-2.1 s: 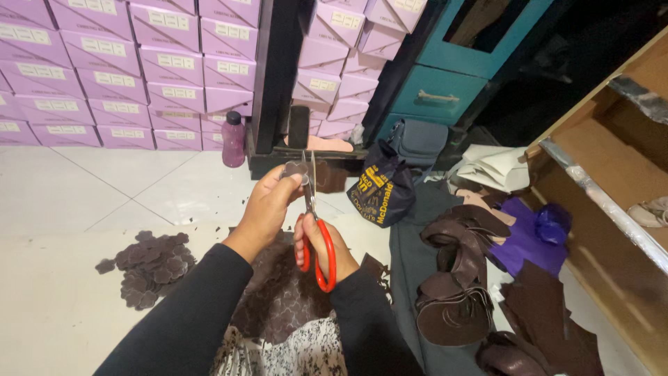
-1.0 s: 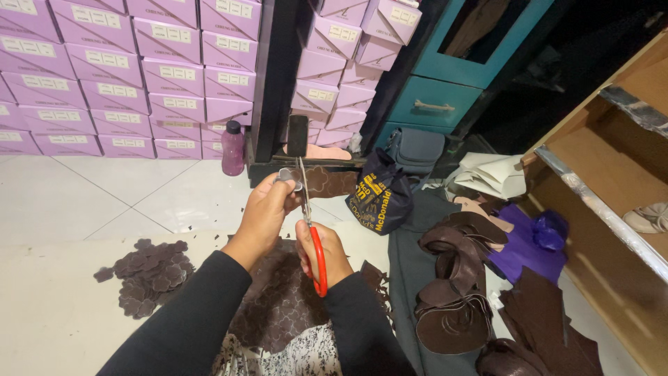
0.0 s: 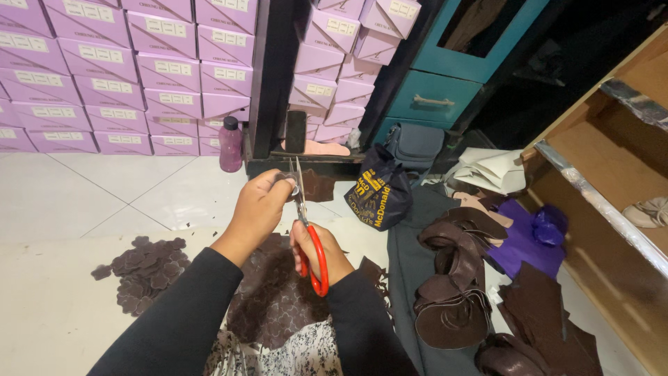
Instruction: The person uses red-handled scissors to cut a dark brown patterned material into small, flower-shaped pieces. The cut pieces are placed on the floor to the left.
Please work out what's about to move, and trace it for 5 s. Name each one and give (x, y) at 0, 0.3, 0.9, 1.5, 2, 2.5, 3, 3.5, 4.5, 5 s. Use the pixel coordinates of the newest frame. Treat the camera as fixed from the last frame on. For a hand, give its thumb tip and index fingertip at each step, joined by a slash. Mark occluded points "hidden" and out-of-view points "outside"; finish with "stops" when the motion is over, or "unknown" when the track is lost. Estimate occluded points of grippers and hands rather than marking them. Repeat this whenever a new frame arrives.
red-handled scissors: (304, 220) (304, 217) (302, 216) (298, 224) (298, 223) (298, 221) (300, 225) (342, 210) (350, 210) (352, 207)
brown flower-patterned strip: (312, 187) (316, 185) (314, 183) (306, 189) (295, 194) (293, 201) (280, 204) (282, 201) (297, 217) (291, 217)
left hand: (289, 181)/(292, 194) (289, 178)/(292, 192) (289, 179)/(293, 190) (279, 186)/(298, 175) (277, 179)/(291, 182) (275, 179)/(291, 179) (272, 182)/(278, 187) (280, 182)/(289, 185) (313, 224)/(301, 226) (304, 209)/(296, 218)
right hand: (298, 221)/(294, 247) (297, 220)/(299, 250) (293, 216)/(294, 247) (291, 226)/(291, 253) (291, 224)/(293, 252) (290, 220)/(291, 248) (291, 226)/(300, 254) (311, 218)/(321, 218) (319, 216)/(330, 219) (325, 210)/(333, 214)

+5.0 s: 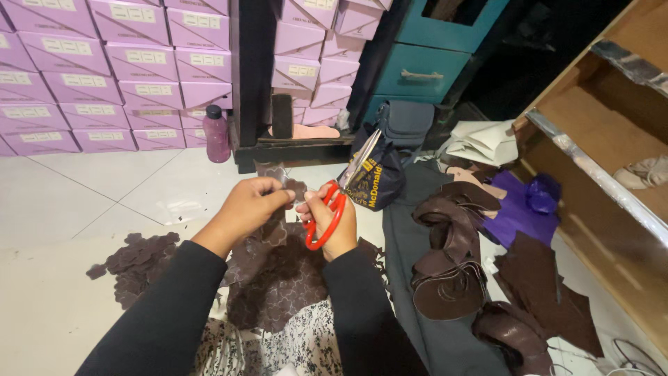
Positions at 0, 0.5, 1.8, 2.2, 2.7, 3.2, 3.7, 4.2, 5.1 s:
red-handled scissors: (338, 189) (322, 193) (287, 210) (285, 207) (287, 209) (289, 210) (291, 211) stops
brown flower-patterned strip: (277, 204) (282, 204) (263, 178) (262, 178) (259, 181) (253, 189) (255, 192) stops
left hand: (289, 194)/(283, 204) (292, 195)/(290, 201) (270, 167)/(273, 180) (270, 166)/(273, 179) (265, 165)/(268, 178) (260, 165)/(262, 177) (267, 170)/(266, 182) (261, 172)/(264, 179) (267, 177)/(267, 186)
right hand: (310, 194)/(320, 197) (301, 196)/(303, 201) (274, 208)/(280, 233) (275, 204)/(277, 233) (276, 207)/(281, 234) (277, 211)/(291, 236) (282, 211)/(293, 237) (281, 215)/(298, 239) (286, 216)/(302, 238)

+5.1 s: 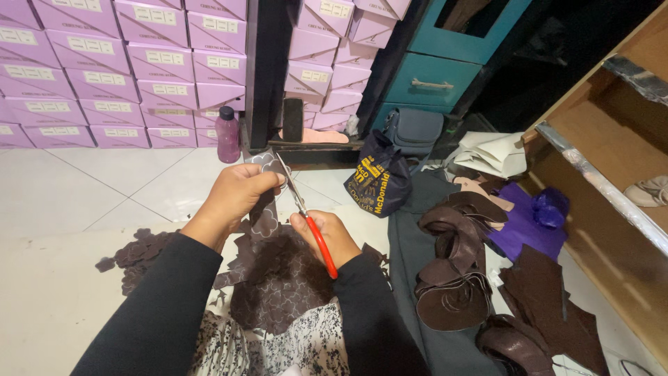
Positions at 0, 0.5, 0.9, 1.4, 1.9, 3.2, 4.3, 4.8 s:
red-handled scissors: (305, 214) (305, 214) (307, 211) (311, 207) (309, 206) (341, 197) (309, 212) (310, 212)
brown flower-patterned strip: (265, 194) (270, 193) (271, 191) (283, 191) (284, 192) (293, 208) (276, 195) (275, 195)
left hand: (279, 178)/(279, 187) (283, 177)/(282, 186) (285, 174)/(281, 185) (292, 171)/(292, 185) (289, 171)/(292, 181) (308, 202)/(306, 205) (281, 176)/(280, 187) (281, 178)/(281, 188)
right hand: (296, 216)/(310, 239) (298, 218)/(302, 236) (301, 212)/(304, 236) (301, 204)/(304, 228) (298, 203)/(300, 229) (320, 204)/(322, 199) (303, 210)/(297, 232) (302, 213)/(299, 234)

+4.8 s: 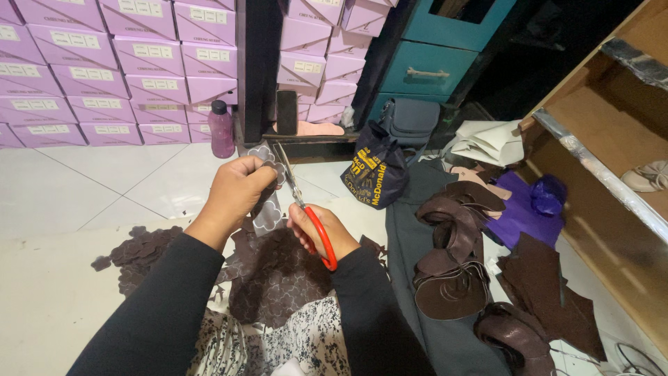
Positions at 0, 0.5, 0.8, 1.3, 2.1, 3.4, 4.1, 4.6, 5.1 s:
red-handled scissors: (303, 206) (302, 207) (301, 206) (302, 206) (332, 190) (353, 180) (321, 181) (333, 185) (334, 186)
brown flower-patterned strip: (266, 189) (264, 190) (264, 191) (264, 190) (277, 204) (317, 184) (284, 186) (289, 214) (282, 194)
small brown flower cutout: hidden hidden hidden hidden (299, 188) (190, 190) hidden hidden hidden
left hand: (272, 172)/(272, 182) (272, 171)/(271, 181) (270, 171)/(270, 182) (270, 171)/(270, 180) (294, 189)/(295, 198) (193, 184)/(191, 186) (281, 179)/(289, 171) (299, 202)/(292, 207) (288, 180)/(290, 181)
right hand: (294, 206)/(293, 228) (293, 207)/(295, 230) (293, 207)/(298, 231) (292, 206)/(303, 231) (314, 195)/(313, 201) (329, 188)/(334, 187) (295, 192)/(304, 190) (308, 193)/(317, 194) (306, 191)/(314, 197)

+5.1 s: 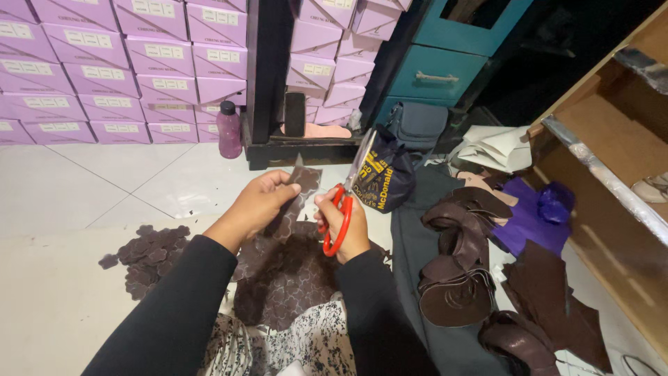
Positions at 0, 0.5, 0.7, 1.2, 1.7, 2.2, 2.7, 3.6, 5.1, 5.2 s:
red-handled scissors: (345, 193) (305, 209) (301, 210) (306, 210) (306, 210) (307, 207) (308, 207) (306, 202) (309, 210) (309, 211)
brown flower-patterned strip: (293, 200) (273, 189) (267, 193) (270, 194) (266, 193) (283, 177) (256, 166) (247, 163) (247, 152) (247, 152)
left hand: (299, 186)/(301, 187) (282, 173)/(282, 173) (283, 172)/(277, 174) (287, 172)/(281, 176) (281, 171)/(278, 173) (291, 173)/(310, 184) (286, 165)/(287, 162) (283, 159)/(284, 158) (283, 170)/(283, 177) (282, 168)/(285, 170)
right hand: (318, 198)/(325, 204) (289, 216)/(294, 231) (289, 215)/(287, 231) (299, 209)/(298, 234) (297, 209)/(306, 236) (293, 205)/(294, 225) (299, 206)/(298, 232) (296, 201)/(300, 226) (299, 212)/(304, 231) (300, 211)/(306, 230)

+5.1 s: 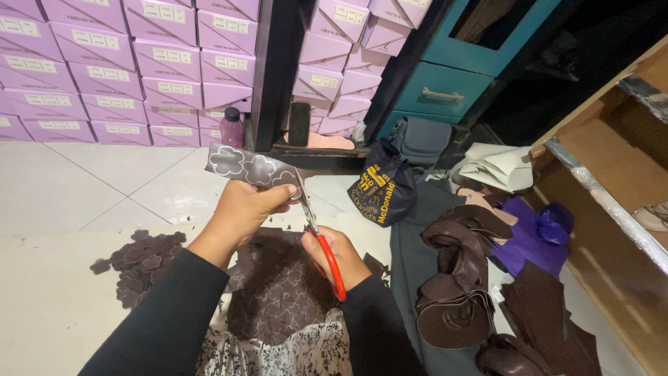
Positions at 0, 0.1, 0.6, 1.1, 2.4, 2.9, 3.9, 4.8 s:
brown flower-patterned strip: (255, 169) (255, 169) (252, 167) (258, 172) (271, 185) (256, 180) (253, 172) (263, 169)
left hand: (291, 189)/(290, 196) (291, 187)/(293, 189) (288, 188)/(290, 191) (291, 191)/(295, 185) (300, 186)/(303, 188) (288, 185)/(291, 187) (285, 190)/(291, 190) (296, 188)/(298, 183)

